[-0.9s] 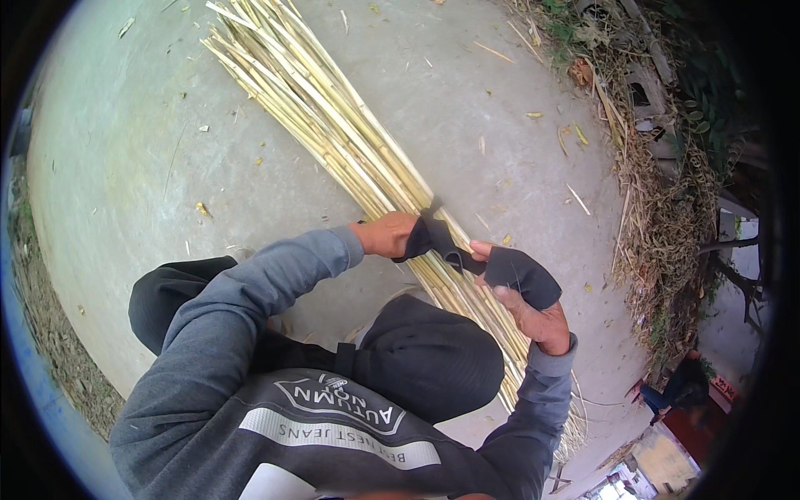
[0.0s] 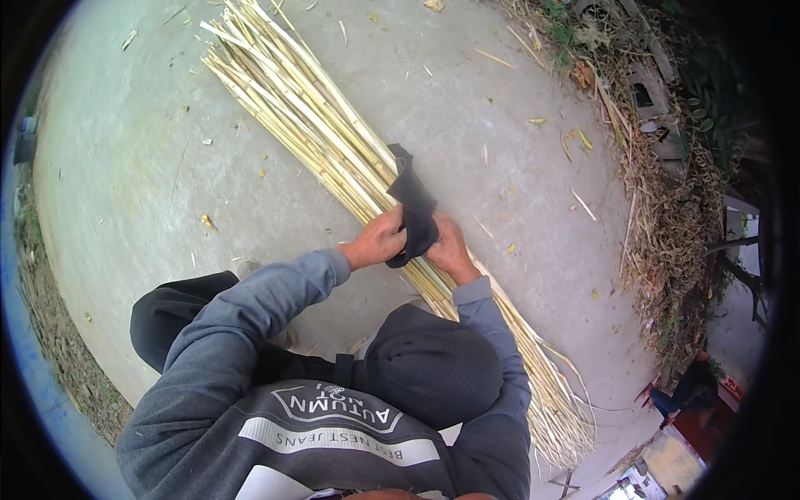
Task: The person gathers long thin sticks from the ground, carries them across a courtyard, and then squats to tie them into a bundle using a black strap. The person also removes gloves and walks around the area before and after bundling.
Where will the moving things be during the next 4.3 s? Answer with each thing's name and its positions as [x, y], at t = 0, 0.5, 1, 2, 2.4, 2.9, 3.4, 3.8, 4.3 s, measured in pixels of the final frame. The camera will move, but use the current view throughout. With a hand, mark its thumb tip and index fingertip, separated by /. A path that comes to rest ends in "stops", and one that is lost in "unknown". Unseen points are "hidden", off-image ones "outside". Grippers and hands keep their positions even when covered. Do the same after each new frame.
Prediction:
black fabric strap: [415, 212] [408, 206] [406, 209] [394, 226] [410, 232] [411, 230] [419, 232] [419, 234] [422, 228]
left hand: [412, 228]/[413, 220] [417, 222]/[422, 228] [417, 218]/[420, 224] [406, 211]/[399, 211] [414, 233]/[410, 215] [411, 231]/[405, 209] [416, 235]/[422, 222] stops
right hand: [418, 232]/[421, 223] [429, 233]/[420, 219] [426, 233]/[418, 225] [423, 228]/[419, 217] [424, 230]/[421, 217] [428, 229]/[421, 215] [429, 240]/[436, 228] [432, 247]/[440, 240] [433, 245]/[436, 236]

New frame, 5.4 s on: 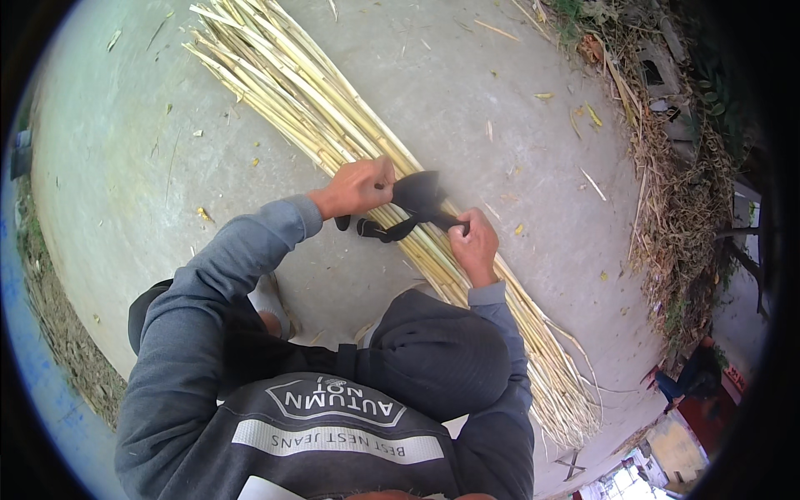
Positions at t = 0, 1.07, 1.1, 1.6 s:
left hand: [388, 183]/[384, 177] [361, 170]/[358, 155] [366, 177]/[363, 163] [399, 216]/[393, 211]
right hand: [461, 227]/[464, 219] [408, 238]/[401, 224] [407, 235]/[401, 222] [422, 227]/[417, 223]

